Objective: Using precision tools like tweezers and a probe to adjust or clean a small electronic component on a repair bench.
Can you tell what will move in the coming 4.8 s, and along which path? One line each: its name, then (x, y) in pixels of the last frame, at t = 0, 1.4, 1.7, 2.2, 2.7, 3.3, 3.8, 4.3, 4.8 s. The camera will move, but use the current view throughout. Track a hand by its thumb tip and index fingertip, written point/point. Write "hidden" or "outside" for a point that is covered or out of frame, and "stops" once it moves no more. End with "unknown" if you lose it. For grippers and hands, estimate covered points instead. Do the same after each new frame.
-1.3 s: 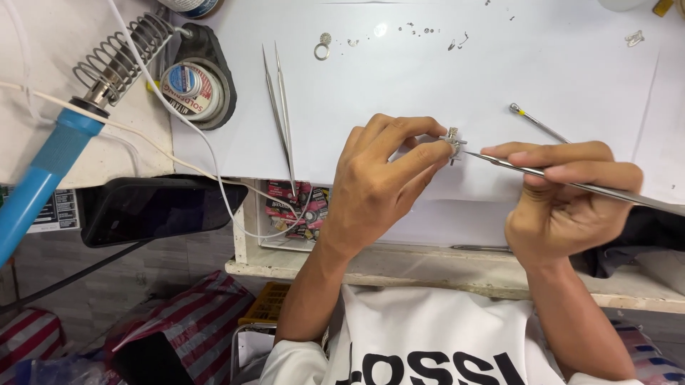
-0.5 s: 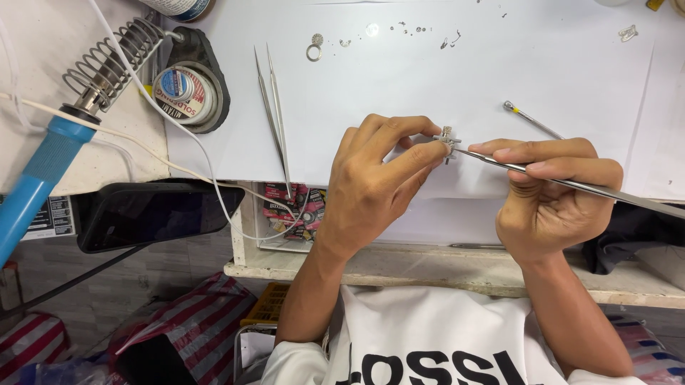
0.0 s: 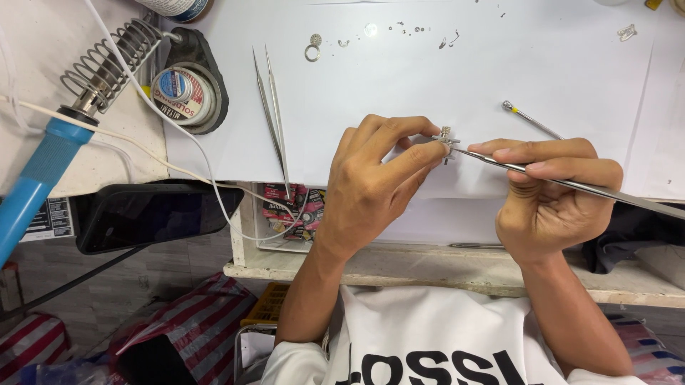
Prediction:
wide-handled steel tweezers: (573, 184) (572, 183) (571, 182) (571, 180) (569, 176) (548, 226) (526, 234) (532, 233) (540, 228)
left hand: (428, 146)/(439, 155) (432, 149)/(440, 150) (434, 150)/(440, 149) (436, 153)/(435, 136) (436, 153)/(435, 133) (444, 156)/(432, 139) (446, 156)/(432, 139) (444, 152)/(437, 149) (440, 151)/(440, 152)
right hand: (524, 153)/(537, 169) (523, 156)/(542, 167) (522, 157)/(543, 169) (525, 157)/(548, 164) (524, 153)/(546, 162) (509, 181)/(520, 197) (493, 187)/(504, 205) (496, 187)/(509, 204) (497, 190)/(510, 197)

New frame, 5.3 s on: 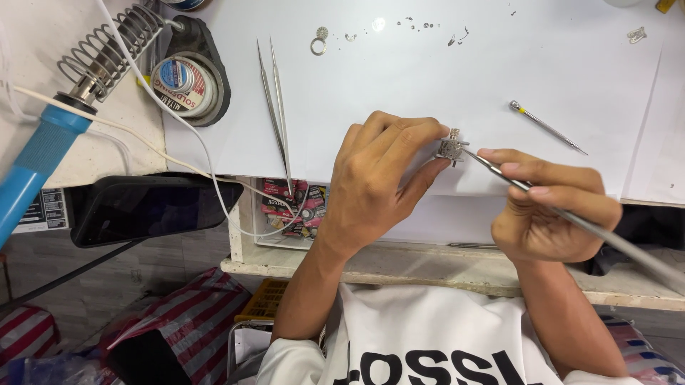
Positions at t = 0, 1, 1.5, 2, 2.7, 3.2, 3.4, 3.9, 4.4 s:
small metal holder with watch movement: (452, 147) (456, 146) (448, 150) (448, 150) (448, 150) (448, 151) (448, 149) (444, 150) (424, 136)
wide-handled steel tweezers: (573, 218) (575, 194) (580, 193) (575, 193) (573, 193) (577, 191) (582, 187) (565, 226) (540, 223)
left hand: (446, 151)/(443, 135) (440, 145)/(451, 150) (427, 145)/(446, 134) (428, 146)/(447, 130) (427, 146)/(444, 132) (454, 162)/(447, 132) (455, 159)/(445, 134) (434, 155)/(444, 131) (415, 146)/(421, 127)
right hand: (520, 181)/(542, 191) (528, 172)/(551, 177) (529, 176)/(554, 176) (526, 166)/(551, 176) (526, 170)/(550, 175) (532, 170)/(554, 177) (533, 169)/(561, 172) (510, 196)/(536, 188) (501, 191)/(519, 195)

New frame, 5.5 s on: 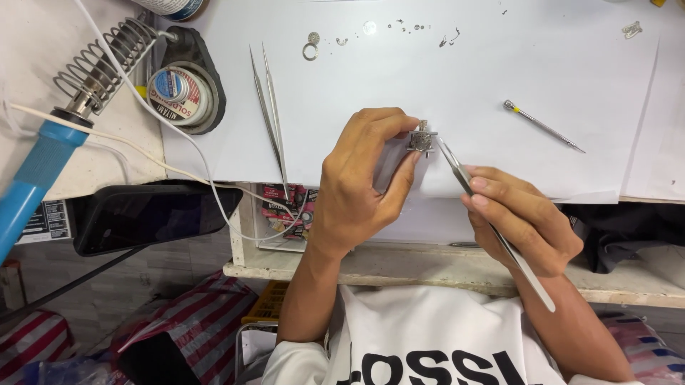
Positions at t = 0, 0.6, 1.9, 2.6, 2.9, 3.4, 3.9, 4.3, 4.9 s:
wide-handled steel tweezers: (495, 222) (483, 222) (538, 201) (512, 213) (495, 224) (490, 222) (495, 221) (500, 218) (525, 215)
left hand: (412, 146)/(413, 128) (412, 148)/(412, 128) (413, 150)/(414, 127) (413, 152)/(415, 130) (421, 154)/(420, 133) (421, 152)/(419, 134) (420, 150)/(425, 138) (420, 148)/(428, 137) (424, 159)/(418, 123)
right hand: (474, 194)/(479, 198) (467, 192)/(462, 199) (501, 167)/(519, 164) (492, 178)/(491, 190) (482, 202)/(477, 210) (474, 197)/(472, 208) (478, 194)/(476, 207) (475, 197)/(486, 209) (494, 197)/(510, 200)

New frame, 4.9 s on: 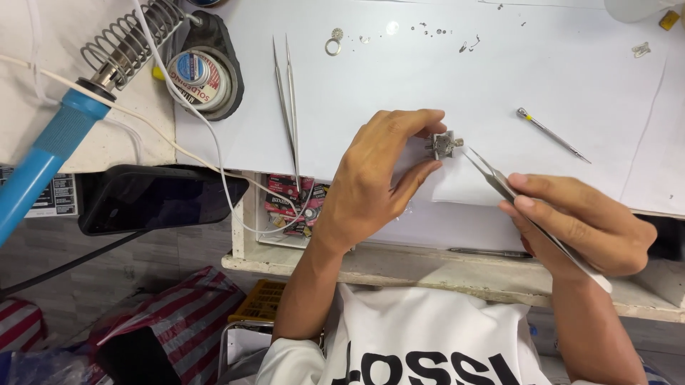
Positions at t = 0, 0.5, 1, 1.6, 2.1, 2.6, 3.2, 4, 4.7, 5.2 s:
wide-handled steel tweezers: (534, 217) (519, 218) (515, 219) (505, 218) (504, 218) (509, 220) (562, 215) (541, 215) (541, 215) (561, 207)
left hand: (440, 157)/(439, 120) (434, 154)/(430, 103) (434, 154)/(432, 107) (428, 148)/(433, 107) (429, 148)/(436, 111) (426, 148)/(449, 124) (444, 158)/(441, 129) (448, 159)/(441, 127) (447, 160)/(441, 126) (455, 171)/(436, 123)
right hand: (505, 198)/(520, 201) (493, 193)/(503, 199) (498, 190)/(496, 202) (501, 191)/(485, 202) (499, 190)/(484, 202) (503, 191)/(487, 203) (522, 186)/(540, 191) (498, 184)/(511, 188) (498, 187)/(513, 191) (523, 180)/(547, 181)

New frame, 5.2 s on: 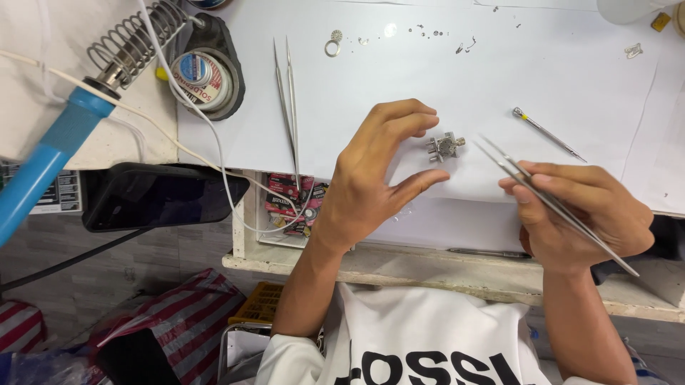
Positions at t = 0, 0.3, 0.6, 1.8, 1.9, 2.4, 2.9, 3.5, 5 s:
wide-handled steel tweezers: (555, 205) (581, 202) (589, 215) (481, 158) (476, 157) (630, 177) (588, 199) (588, 198) (530, 233)
slim steel tweezers: (289, 114) (289, 114) (287, 121) (351, 183) (357, 174) (363, 171) (368, 168) (365, 169) (356, 169)
left hand: (450, 169)/(431, 121) (333, 151)/(313, 137) (294, 138)/(275, 114) (402, 187)/(391, 168) (405, 178)/(397, 163) (404, 169)/(397, 161) (406, 167)/(401, 156) (406, 167)/(401, 156) (397, 171)/(386, 159)
right hand: (519, 179)/(542, 180) (560, 216)/(560, 177) (567, 209)/(551, 185) (427, 156)/(467, 141) (432, 155)/(461, 142) (586, 172)/(569, 138) (523, 163)/(527, 155) (519, 164)/(526, 153) (480, 209)/(492, 202)

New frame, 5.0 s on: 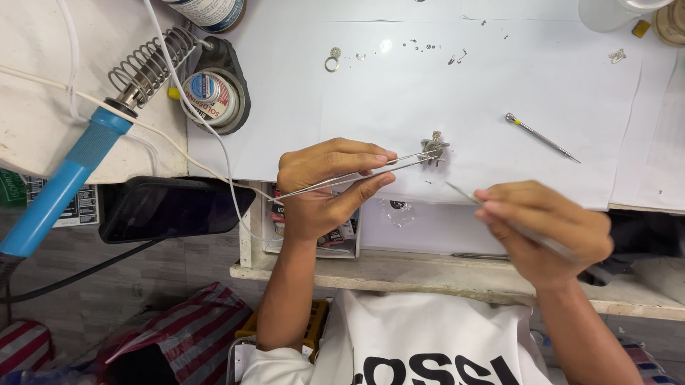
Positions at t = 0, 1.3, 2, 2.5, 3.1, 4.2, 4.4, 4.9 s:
wide-handled steel tweezers: (527, 232) (498, 258) (544, 230) (498, 241) (575, 200) (483, 256) (486, 248) (481, 225)
right hand: (477, 210)/(489, 203) (457, 224)/(463, 219) (493, 192)/(508, 190) (469, 193)/(471, 201) (496, 182)/(503, 179) (471, 213)/(464, 223) (474, 207)/(464, 218) (465, 181)/(452, 194)

